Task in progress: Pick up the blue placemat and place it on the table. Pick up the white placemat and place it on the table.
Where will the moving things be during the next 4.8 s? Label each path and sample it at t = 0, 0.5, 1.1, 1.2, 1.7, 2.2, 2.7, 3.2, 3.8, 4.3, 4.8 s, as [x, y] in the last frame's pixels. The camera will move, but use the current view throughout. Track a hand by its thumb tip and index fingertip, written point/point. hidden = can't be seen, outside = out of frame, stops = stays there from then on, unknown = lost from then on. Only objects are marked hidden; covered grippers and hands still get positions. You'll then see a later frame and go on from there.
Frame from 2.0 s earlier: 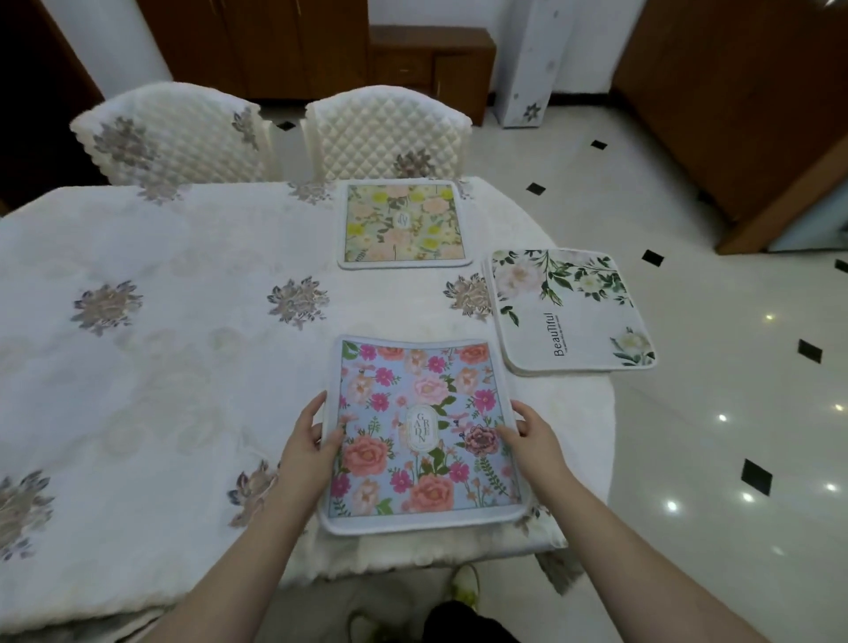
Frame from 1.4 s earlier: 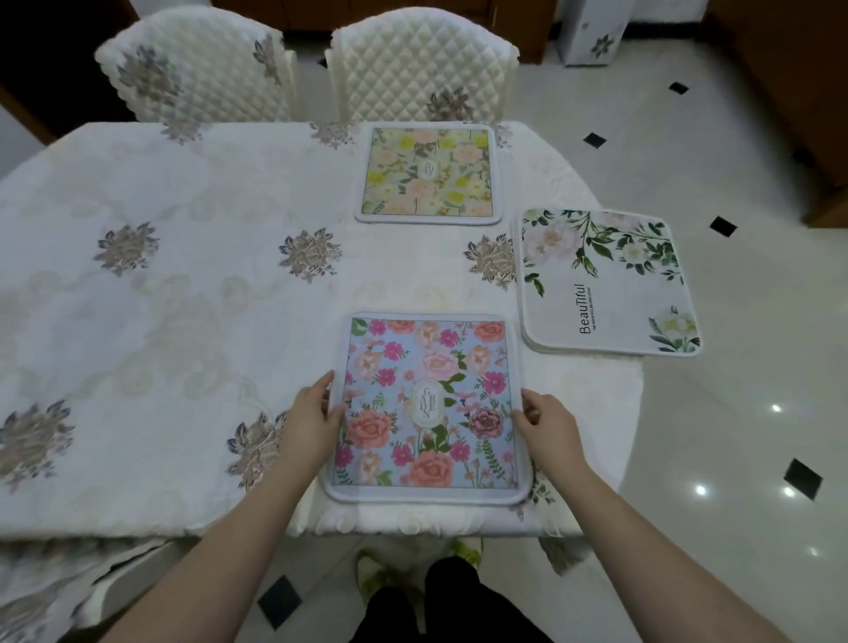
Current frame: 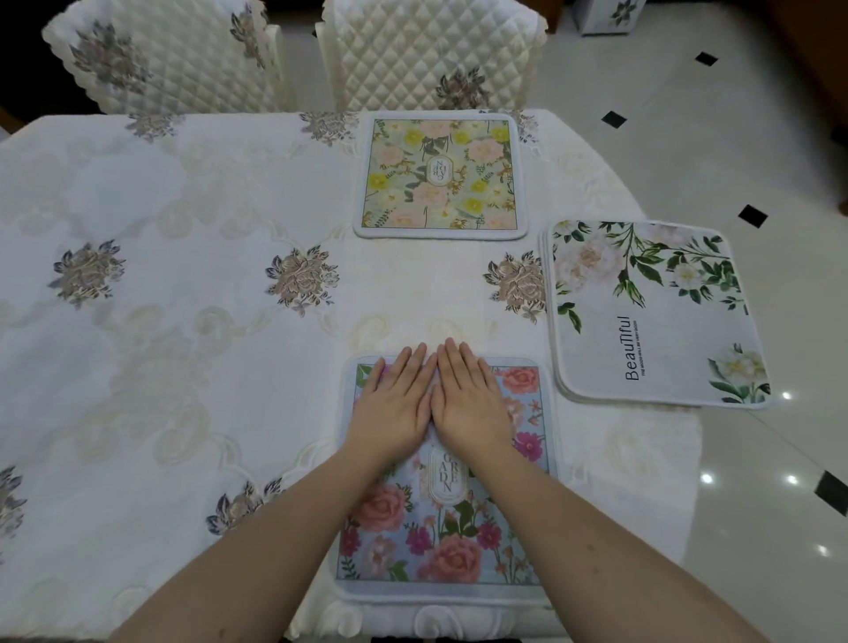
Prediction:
left hand: [428, 391]/[428, 356] [420, 403]/[416, 358] [392, 450]/[382, 402] [402, 465]/[389, 417] [421, 536]/[420, 480] [389, 581]/[395, 520] [350, 609]/[359, 541] [494, 636]/[495, 549] outside outside outside
right hand: [438, 381]/[446, 343] [474, 399]/[486, 355] [490, 438]/[505, 396] [477, 455]/[496, 411] [443, 523]/[458, 471] [445, 576]/[454, 518] [507, 630]/[529, 567] outside/[637, 616] outside outside outside

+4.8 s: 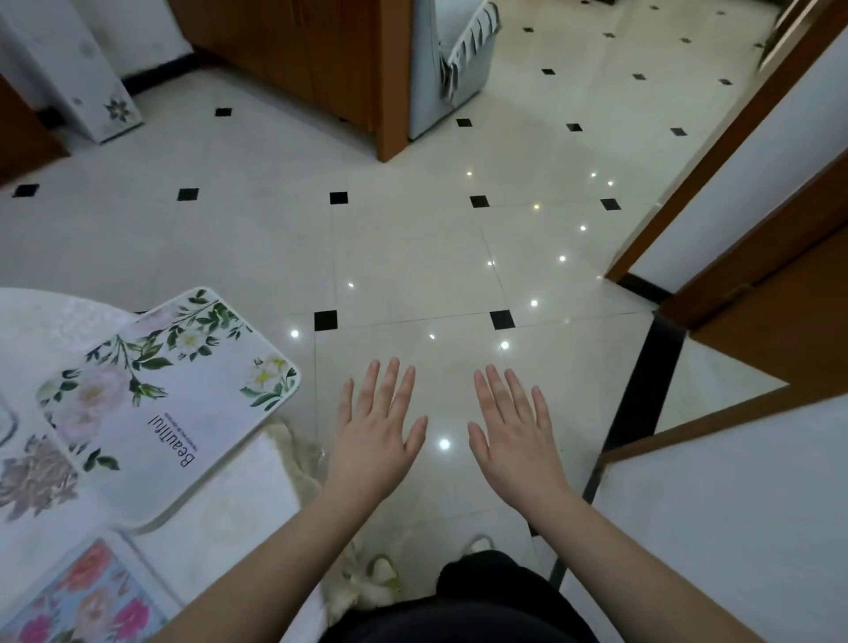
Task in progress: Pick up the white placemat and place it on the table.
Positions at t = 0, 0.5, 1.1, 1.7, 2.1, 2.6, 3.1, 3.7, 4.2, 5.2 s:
white floral placemat with 'Beautiful' text: [166, 402] [166, 402] [166, 402] [166, 402] [166, 402] [166, 402] [166, 402] [177, 379] [182, 360] [147, 325]
left hand: [420, 417]/[403, 373] [473, 332]/[455, 294] [417, 284]/[387, 266] [281, 280]/[254, 281] [205, 314]/[163, 324] [185, 351]/[163, 387] [217, 383]/[218, 423] [227, 399]/[196, 440] [222, 401]/[199, 461] [179, 406]/[107, 452]
right hand: [473, 420]/[484, 370] [519, 333]/[523, 290] [460, 268]/[457, 232] [313, 229]/[297, 199] [211, 259]/[178, 238] [147, 313]/[112, 322] [159, 356]/[105, 364] [153, 341]/[105, 344] [138, 319]/[97, 328] [120, 264]/[55, 252]

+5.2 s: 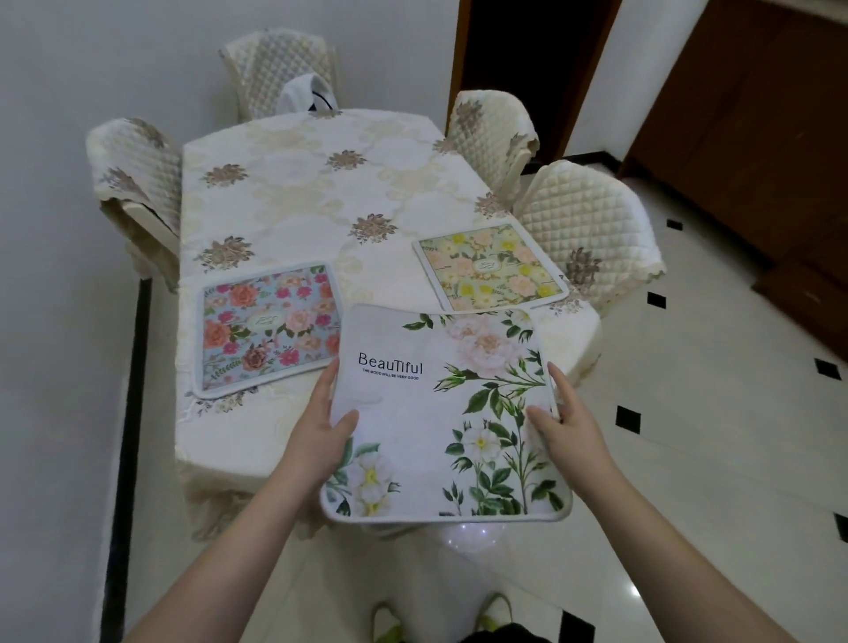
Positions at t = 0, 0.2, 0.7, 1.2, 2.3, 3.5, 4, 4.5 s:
white floral placemat with 'Beautiful' text: [448, 408] [490, 411] [740, 444] outside [841, 257] [726, 138] [682, 109] [634, 82]
left hand: [352, 410]/[335, 358] [395, 408]/[376, 355] [634, 401]/[627, 344] [757, 386]/[766, 334] [765, 233]/[767, 201] [675, 136]/[668, 112] [641, 111]/[629, 90] [600, 93]/[587, 72]
right hand: [529, 404]/[546, 359] [575, 414]/[594, 370] outside outside outside [771, 141]/[777, 121] [714, 107]/[716, 87] [655, 77]/[660, 51]

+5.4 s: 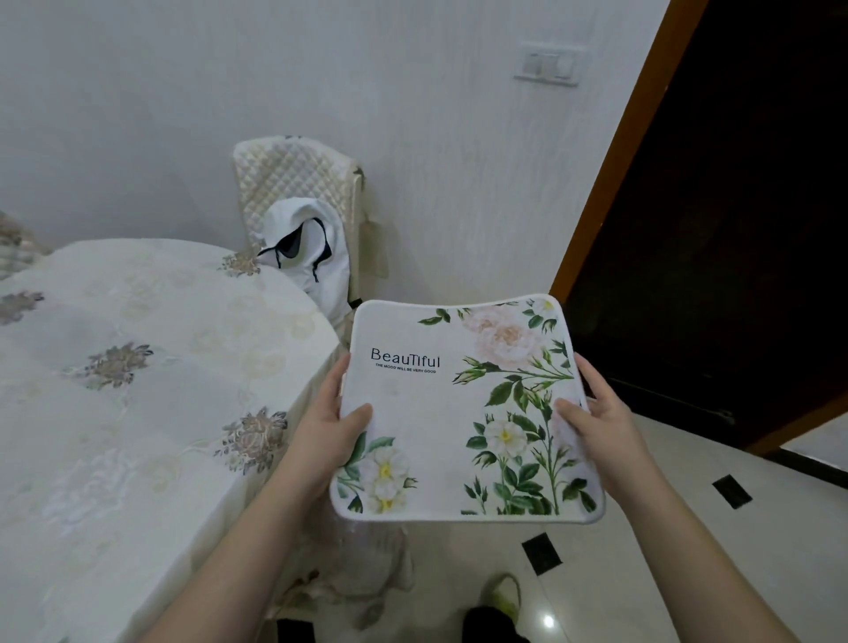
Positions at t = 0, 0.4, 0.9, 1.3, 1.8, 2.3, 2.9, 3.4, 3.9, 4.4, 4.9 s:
white floral placemat with 'Beautiful' text: [464, 406] [465, 323] [422, 289] [373, 264] [311, 273] [270, 302] [214, 377] [174, 421] [171, 436] stops
left hand: [369, 406]/[350, 354] [388, 326]/[368, 286] [361, 302]/[333, 272] [316, 287]/[287, 263] [261, 301]/[224, 285] [234, 338]/[189, 340] [141, 437]/[117, 442] [84, 500]/[56, 505] [75, 533]/[45, 544] [146, 461]/[112, 476] [168, 444]/[131, 468]
right hand: [556, 400]/[568, 354] [534, 308]/[540, 269] [476, 265]/[471, 236] [417, 232]/[412, 202] [346, 239]/[332, 217] [298, 264]/[278, 247] [256, 330]/[244, 328] [222, 368]/[211, 369] [218, 373]/[224, 371] [169, 394]/[162, 406] [164, 437]/[127, 455]

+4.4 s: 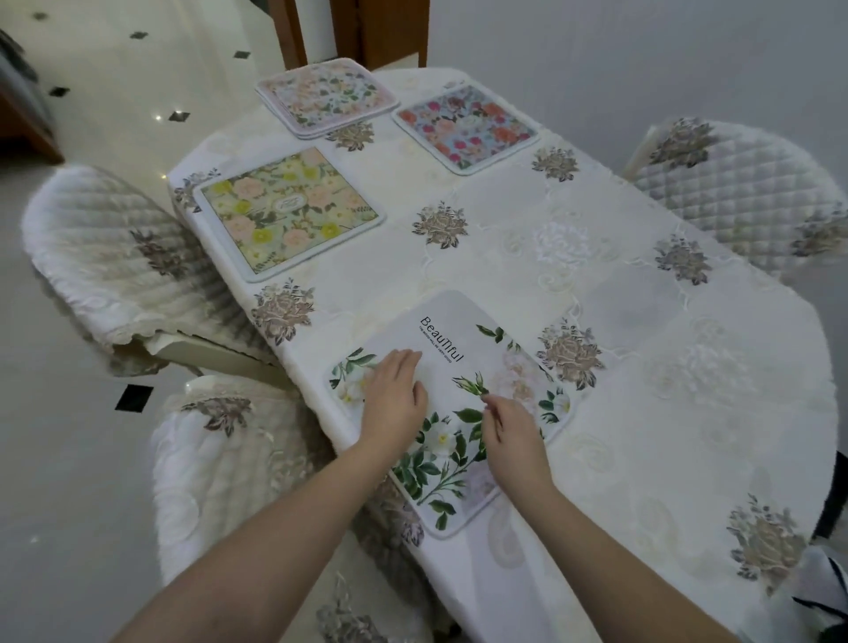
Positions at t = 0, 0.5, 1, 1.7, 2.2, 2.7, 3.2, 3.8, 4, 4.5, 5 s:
left hand: [415, 381]/[415, 353] [439, 399]/[426, 367] [432, 413]/[411, 377] [476, 437]/[455, 407] [459, 472]/[424, 429] [399, 425]/[383, 407] [388, 366]/[370, 339] [384, 372]/[370, 341] [386, 372]/[371, 341] [386, 374]/[370, 342] [436, 457]/[412, 418]
right hand: [487, 409]/[479, 399] [449, 396]/[445, 363] [495, 385]/[494, 351] [479, 433]/[469, 396] [520, 418]/[518, 377] [477, 380]/[476, 348] [399, 355]/[394, 322] [401, 352]/[399, 319] [416, 341]/[418, 310] [482, 328]/[490, 302] [507, 422]/[500, 386]

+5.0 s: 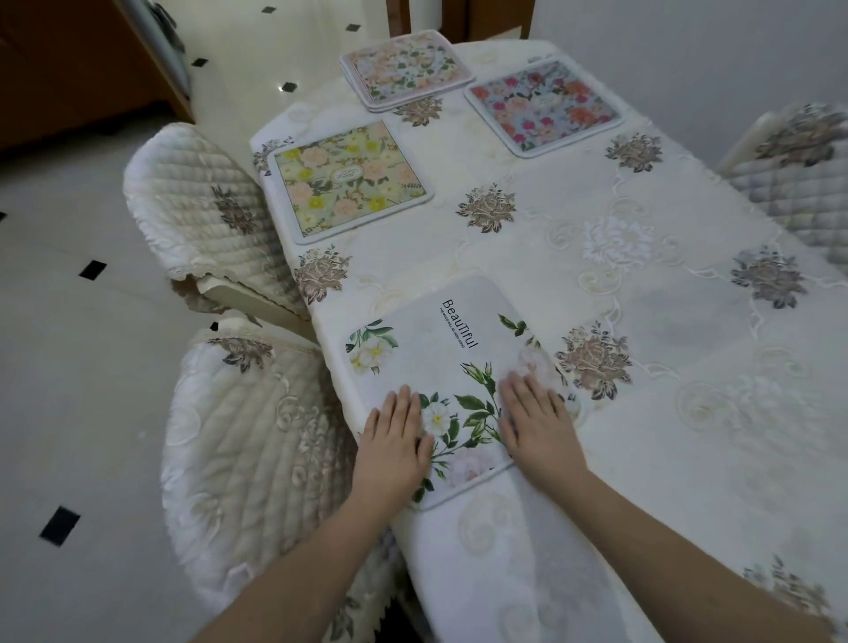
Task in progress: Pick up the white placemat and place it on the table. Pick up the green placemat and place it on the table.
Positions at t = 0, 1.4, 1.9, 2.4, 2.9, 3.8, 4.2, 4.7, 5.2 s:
left hand: [427, 433]/[412, 392] [197, 641]/[191, 536] outside outside outside outside outside outside outside
right hand: [503, 415]/[506, 378] [311, 560]/[320, 481] outside outside outside/[5, 493] outside outside outside outside

